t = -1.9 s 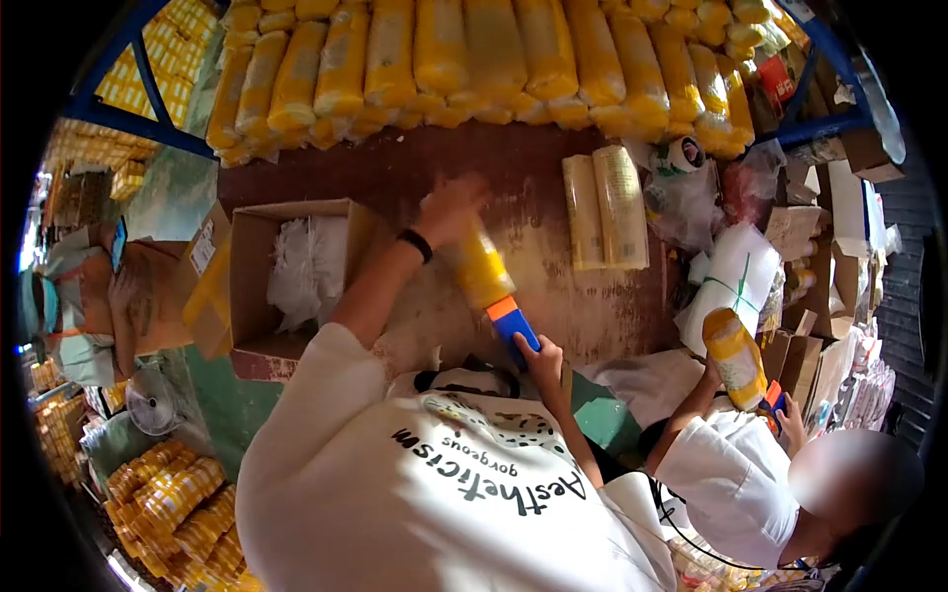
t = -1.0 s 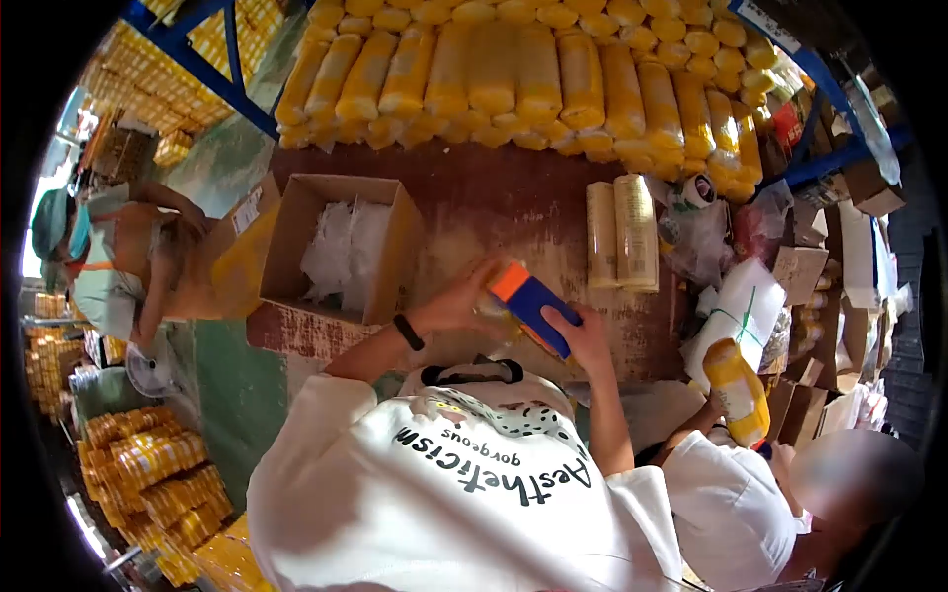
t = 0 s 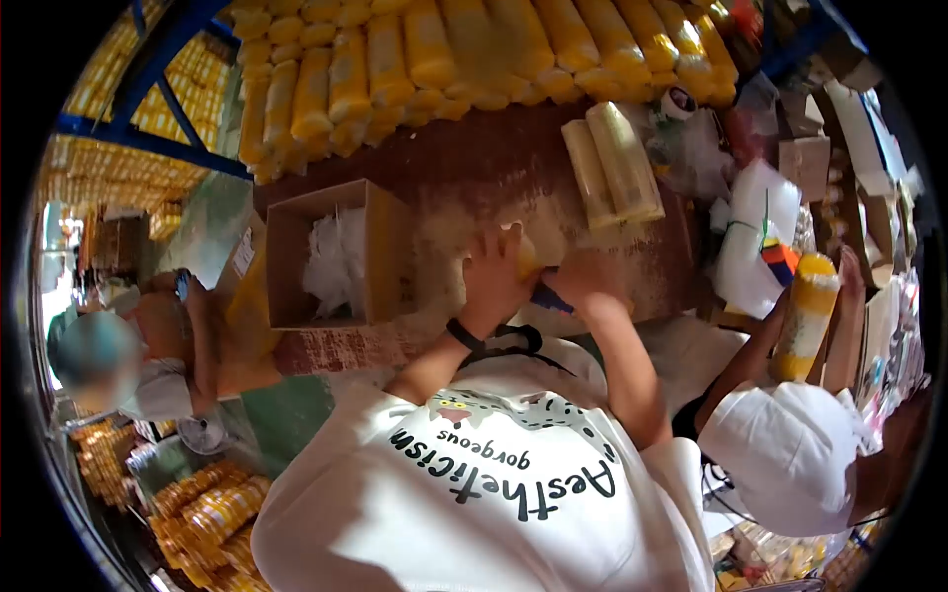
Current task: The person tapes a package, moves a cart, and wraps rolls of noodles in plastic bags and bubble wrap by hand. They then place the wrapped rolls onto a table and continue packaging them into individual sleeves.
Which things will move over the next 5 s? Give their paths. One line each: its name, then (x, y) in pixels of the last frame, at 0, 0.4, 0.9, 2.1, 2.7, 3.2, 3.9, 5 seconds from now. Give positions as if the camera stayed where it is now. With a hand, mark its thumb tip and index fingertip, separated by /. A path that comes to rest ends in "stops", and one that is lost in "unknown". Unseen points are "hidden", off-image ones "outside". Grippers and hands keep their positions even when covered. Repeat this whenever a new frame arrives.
yellow taped noodle roll: (521, 262) (522, 265) (471, 253) (456, 231) (442, 280) (450, 278) (470, 330) (465, 316)
blue and orange tape dispenser: (552, 293) (553, 297) (603, 282) (581, 289) (566, 283) (546, 282) (543, 296) (510, 344)
left hand: (535, 271)/(515, 225) (536, 277)/(520, 233) (472, 241)/(454, 205) (498, 266)/(520, 236) (442, 313)/(439, 253) (456, 288)/(440, 248) (459, 317)/(466, 291) (462, 304)/(461, 306)
right hand: (550, 271)/(568, 278) (563, 273)/(577, 273) (603, 276)/(628, 293) (588, 294)/(601, 308) (577, 290)/(586, 299) (560, 284)/(574, 294) (562, 282)/(564, 289) (529, 341)/(556, 347)

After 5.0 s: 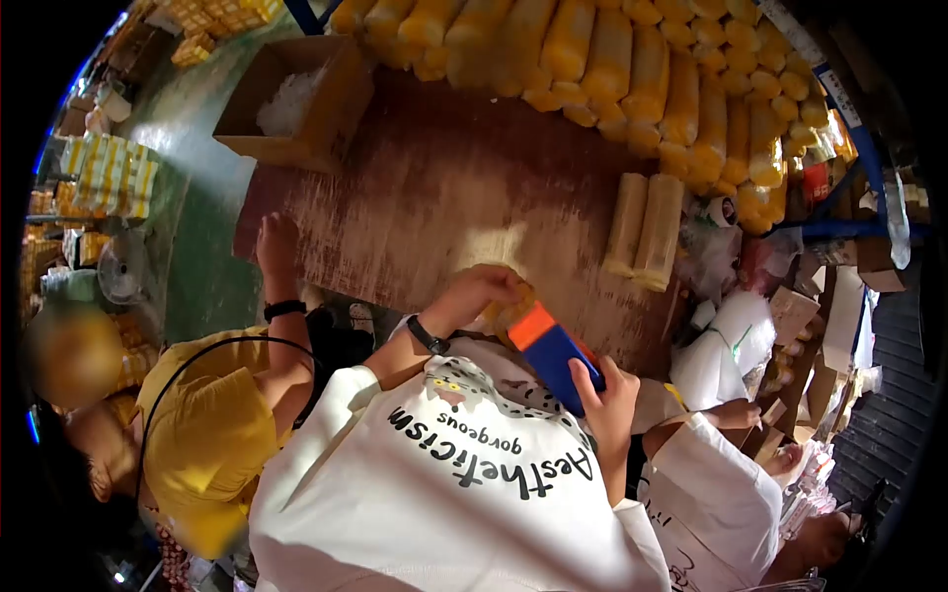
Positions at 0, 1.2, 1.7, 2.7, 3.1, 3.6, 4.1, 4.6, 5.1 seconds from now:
yellow taped noodle roll: (511, 308) (519, 287) (520, 290) (441, 245) (452, 245) (445, 240) (437, 248) (429, 231) (407, 223)
blue and orange tape dispenser: (555, 357) (554, 327) (555, 340) (524, 308) (533, 312) (535, 305) (482, 261) (504, 280) (462, 249)
left hand: (513, 295)/(513, 296) (521, 321)/(547, 261) (510, 311)/(540, 266) (414, 196)/(417, 193) (420, 196)/(415, 188) (484, 286)/(517, 254) (455, 278)/(471, 215) (413, 254)/(429, 193) (390, 203)/(383, 184)
right hand: (577, 363)/(594, 377) (572, 334)/(587, 342) (566, 351)/(580, 355) (532, 309)/(550, 311) (536, 312)/(554, 320) (542, 308)/(559, 316) (494, 265)/(522, 278) (512, 281)/(524, 278) (462, 245)/(487, 252)

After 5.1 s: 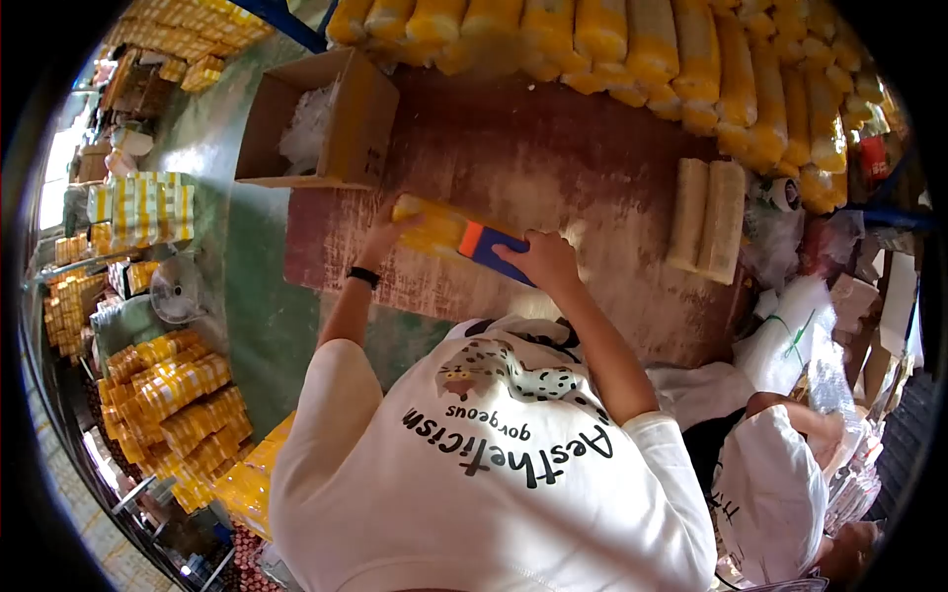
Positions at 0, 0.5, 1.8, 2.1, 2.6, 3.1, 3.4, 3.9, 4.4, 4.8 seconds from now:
yellow taped noodle roll: (441, 229) (473, 235) (527, 262) (518, 260) (518, 270) (508, 270) (509, 269) (514, 270) (462, 208) (438, 263)
blue and orange tape dispenser: (499, 253) (524, 259) (581, 286) (609, 307) (612, 331) (599, 356) (583, 344) (607, 326) (628, 330) (640, 293)
left hand: (421, 214)/(412, 193) (470, 209)/(465, 198) (531, 300)/(545, 235) (554, 302)/(577, 249) (546, 310)/(572, 268) (543, 324)/(569, 279) (548, 329)/(573, 289) (557, 332)/(579, 294) (472, 243)/(465, 190) (441, 289)/(404, 245)
right hand: (497, 250)/(526, 252) (525, 256)/(555, 260) (591, 287)/(605, 299) (616, 304)/(631, 319) (619, 329)/(638, 339) (601, 362)/(631, 372) (583, 332)/(616, 359) (604, 278)/(616, 277) (627, 307)/(651, 330) (640, 279)/(659, 293)

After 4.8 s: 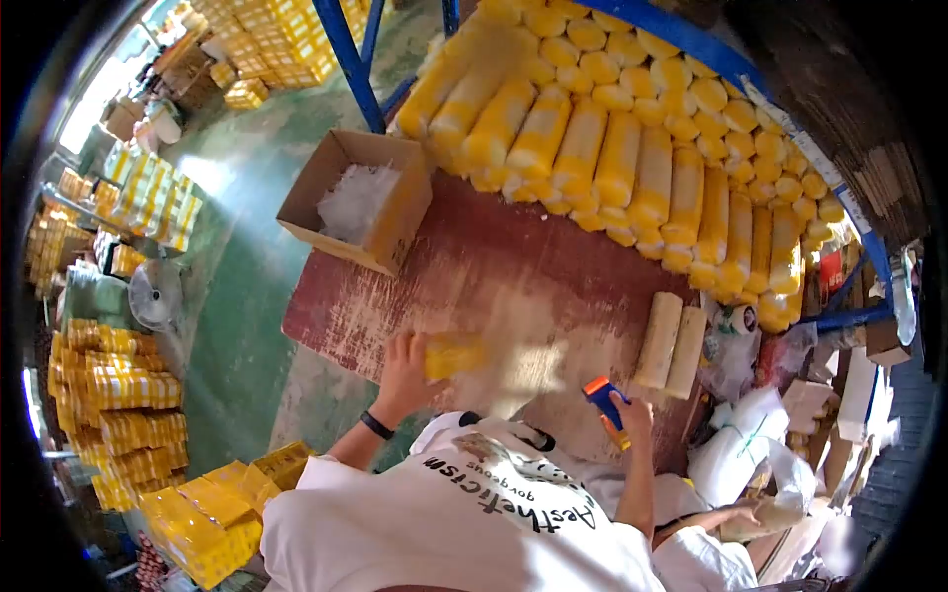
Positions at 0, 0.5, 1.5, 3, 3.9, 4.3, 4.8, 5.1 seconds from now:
yellow taped noodle roll: (449, 357) (414, 370) (451, 73) hidden hidden hidden hidden hidden
blue and orange tape dispenser: (609, 407) (603, 419) (603, 347) (573, 373) hidden hidden hidden hidden
left hand: (446, 379)/(425, 335) (399, 390)/(365, 373) (443, 102)/(412, 91) (443, 520)/(438, 518) (398, 552)/(402, 542) (301, 494)/(306, 492) unknown
right hand: (611, 395)/(626, 408) (612, 412)/(617, 425) (593, 362)/(607, 360) (544, 418)/(550, 415) (367, 518)/(373, 509) (261, 428)/(266, 424) (185, 385)/(189, 382) (151, 404)/(155, 403)

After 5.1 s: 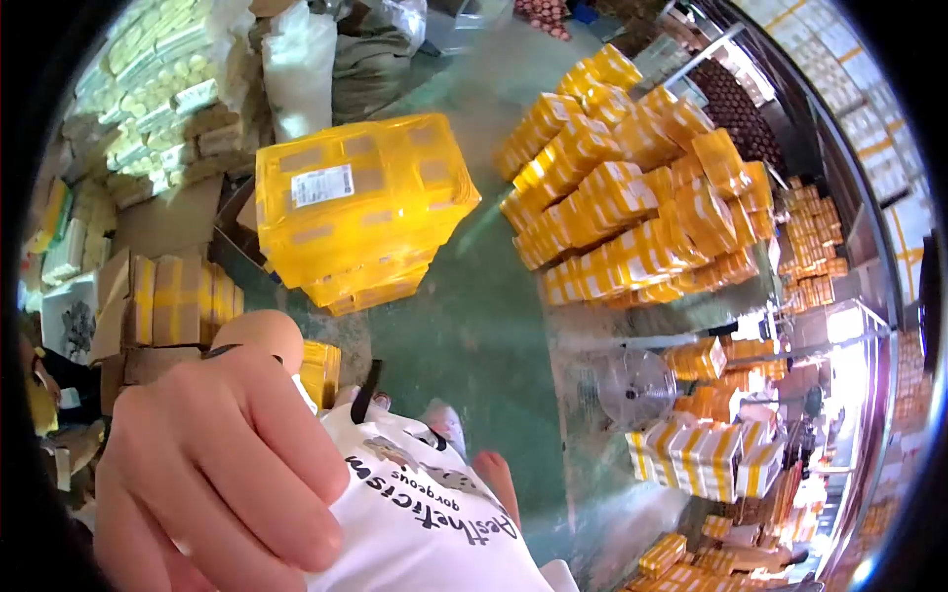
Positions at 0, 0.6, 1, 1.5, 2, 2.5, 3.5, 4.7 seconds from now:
left hand: outside (683, 83)/(676, 90) (581, 14)/(579, 14) outside outside outside outside outside
right hand: (482, 454)/(477, 455) (587, 235)/(585, 238) (556, 162)/(552, 165) (463, 77)/(462, 79) (354, 44)/(352, 47) (297, 10)/(294, 11) outside outside

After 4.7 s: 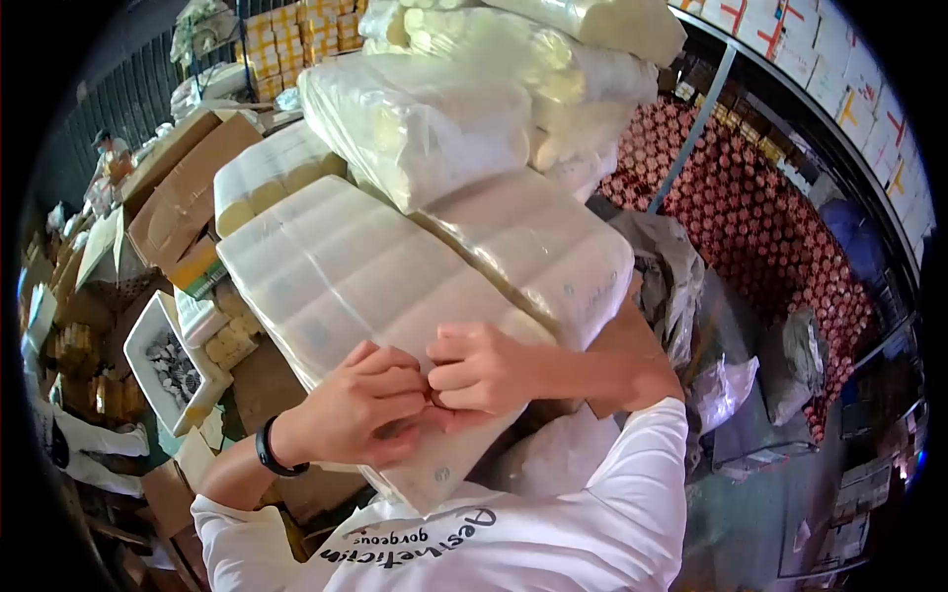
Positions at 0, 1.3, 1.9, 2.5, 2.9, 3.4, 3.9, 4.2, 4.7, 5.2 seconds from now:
large plastic bag of noodle rolls: (382, 318) (388, 320) (407, 335) (422, 370) (424, 346) (411, 328) (390, 344) (399, 328) (419, 345) (425, 345)
left hand: (410, 429)/(418, 414) (392, 485)/(364, 463) (419, 479)/(396, 442) (485, 469)/(483, 469) (471, 481)/(454, 486) (463, 458)/(468, 462) (490, 317)/(502, 288) (481, 309)/(493, 282) (487, 299)/(507, 278) (504, 286)/(511, 282)
right hand: (436, 418)/(461, 394) (550, 371)/(552, 354) (538, 395)/(548, 374) (533, 422)/(544, 418) (544, 408)/(554, 399) (535, 363)/(539, 338) (511, 319)/(502, 310) (503, 329)/(501, 310) (513, 322)/(515, 298) (493, 312)/(503, 309)

